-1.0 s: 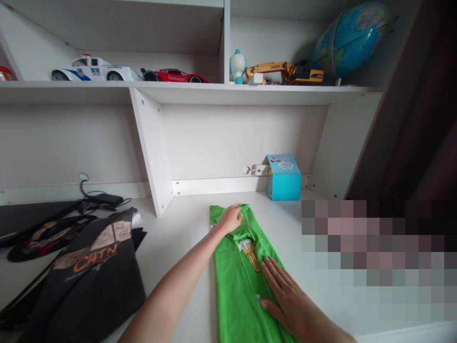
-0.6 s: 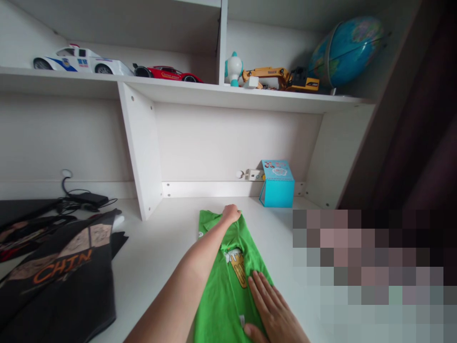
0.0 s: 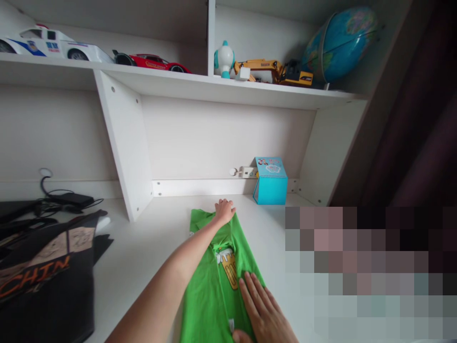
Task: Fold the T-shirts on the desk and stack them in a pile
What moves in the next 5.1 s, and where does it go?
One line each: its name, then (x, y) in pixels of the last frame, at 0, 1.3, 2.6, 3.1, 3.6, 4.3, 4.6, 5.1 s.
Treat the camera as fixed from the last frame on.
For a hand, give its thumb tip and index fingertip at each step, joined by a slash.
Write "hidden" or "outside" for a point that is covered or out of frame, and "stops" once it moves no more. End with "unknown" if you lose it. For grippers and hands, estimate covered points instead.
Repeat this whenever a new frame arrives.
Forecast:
green T-shirt: (220, 272) (221, 310) (222, 307) (224, 258) (223, 260) (230, 256) (230, 256) (232, 276)
left hand: (235, 209)/(233, 206) (237, 275)/(228, 237) (182, 291)/(162, 300) (197, 228)/(192, 229) (197, 226)/(193, 227) (206, 255)/(214, 239) (228, 263)/(226, 260) (222, 254)/(216, 233)
right hand: (237, 334)/(242, 285) outside (261, 261)/(261, 259) (235, 225)/(238, 226) (236, 219)/(239, 219) (264, 257)/(254, 246) (256, 262)/(249, 257) (236, 275)/(226, 260)

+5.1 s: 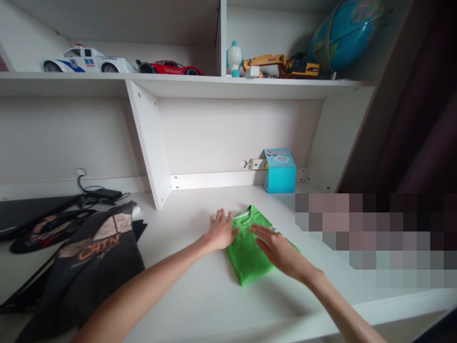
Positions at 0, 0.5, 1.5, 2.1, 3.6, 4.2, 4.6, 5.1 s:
green T-shirt: (251, 245) (249, 233) (261, 244) (304, 246) (362, 230) stops
dark gray T-shirt with orange print: (93, 264) (93, 264) (93, 264) (93, 264) (93, 264) (151, 247) (249, 278) (244, 265)
left hand: (240, 231)/(232, 215) (232, 223)/(219, 211) (231, 236)/(226, 225) (269, 247)/(259, 227) (163, 210)/(163, 208) (190, 193)/(191, 195) (259, 268)/(259, 249) (237, 233)/(242, 236)
right hand: (255, 242)/(245, 233) (251, 223)/(254, 214) (278, 238)/(280, 231) (311, 241)/(304, 234) (301, 233)/(299, 226) (286, 243)/(282, 237) (298, 238)/(294, 236) (310, 230)/(305, 229)

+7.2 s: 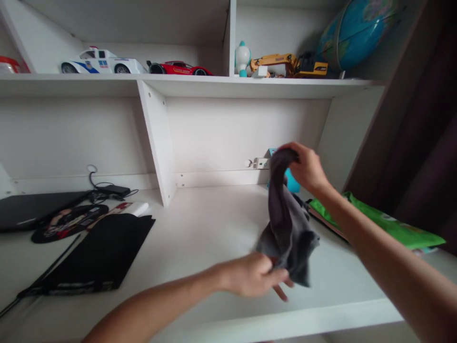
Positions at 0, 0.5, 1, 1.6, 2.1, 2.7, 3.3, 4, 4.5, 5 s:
dark gray T-shirt with orange print: (287, 227) (251, 260) (243, 257) (242, 258) (254, 251) (250, 243) (249, 239) (251, 232) stops
left hand: (292, 274)/(296, 291) (250, 255)/(258, 250) (199, 204)/(197, 207) (209, 201)/(207, 201) (220, 204)/(221, 199) (228, 204)/(224, 198) (228, 202)/(223, 196) unknown
right hand: (289, 171)/(275, 159) (287, 234)/(282, 233) (285, 241)/(284, 227) (285, 241)/(282, 227) (284, 223)/(281, 215) (259, 205)/(262, 199) (258, 201)/(263, 195) (219, 303)/(202, 290) (282, 242)/(283, 226) (224, 274)/(223, 244)

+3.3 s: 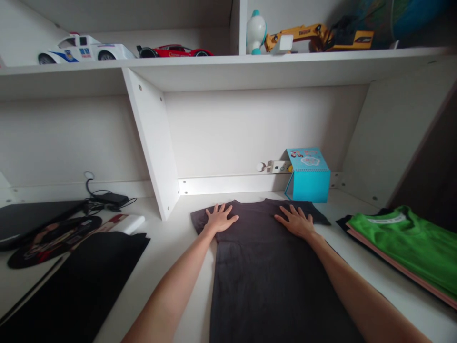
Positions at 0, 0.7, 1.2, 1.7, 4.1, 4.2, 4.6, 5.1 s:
dark gray T-shirt with orange print: (268, 269) (276, 275) (276, 275) (276, 275) (307, 285) (319, 292) (321, 300) (300, 285)
right hand: (276, 216)/(281, 207) outside (319, 282)/(316, 256) outside/(235, 291) unknown

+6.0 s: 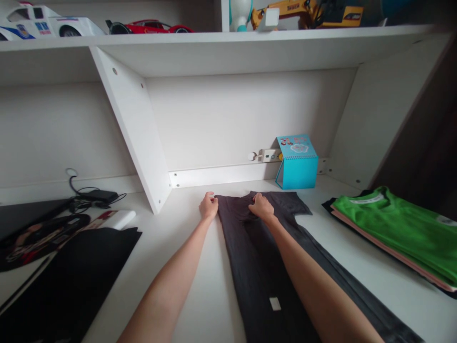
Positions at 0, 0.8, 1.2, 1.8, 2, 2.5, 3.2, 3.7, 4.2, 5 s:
dark gray T-shirt with orange print: (282, 262) (281, 260) (284, 264) (286, 269) (286, 269) (290, 265) (278, 269) (278, 270) (274, 269) (271, 270)
left hand: (216, 199)/(215, 195) (219, 200)/(225, 197) (242, 211)/(239, 202) (242, 209)/(234, 199) (243, 210)/(234, 200) (244, 211)/(245, 204) (234, 200)/(233, 190) (237, 203)/(241, 201) (236, 208)/(235, 199) (272, 213)/(265, 201)
right hand: (250, 203)/(254, 201) (244, 200)/(246, 198) (239, 192)/(237, 190) outside (301, 242)/(304, 248) (294, 204)/(297, 204) (245, 218)/(242, 207) (352, 309)/(340, 294) (343, 324)/(324, 305) (286, 265)/(277, 242)

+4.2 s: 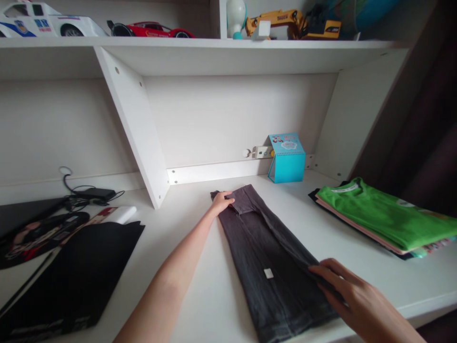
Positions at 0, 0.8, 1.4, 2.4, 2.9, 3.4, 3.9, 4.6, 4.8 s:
dark gray T-shirt with orange print: (268, 250) (265, 251) (261, 250) (261, 250) (263, 255) (283, 265) (265, 235) stops
left hand: (233, 200)/(232, 192) (265, 203)/(259, 193) (266, 200)/(254, 187) (281, 232)/(260, 211) outside/(289, 316) (257, 267)/(260, 272) (235, 209)/(233, 208) (228, 212)/(229, 208) (230, 210)/(231, 207)
right hand: (322, 282)/(308, 271) (278, 244)/(270, 226) (301, 295)/(305, 253) (311, 330)/(304, 275) (358, 333)/(317, 297) (314, 232)/(306, 227) (273, 206)/(275, 208) (274, 209)/(276, 207) (277, 208)/(279, 204)

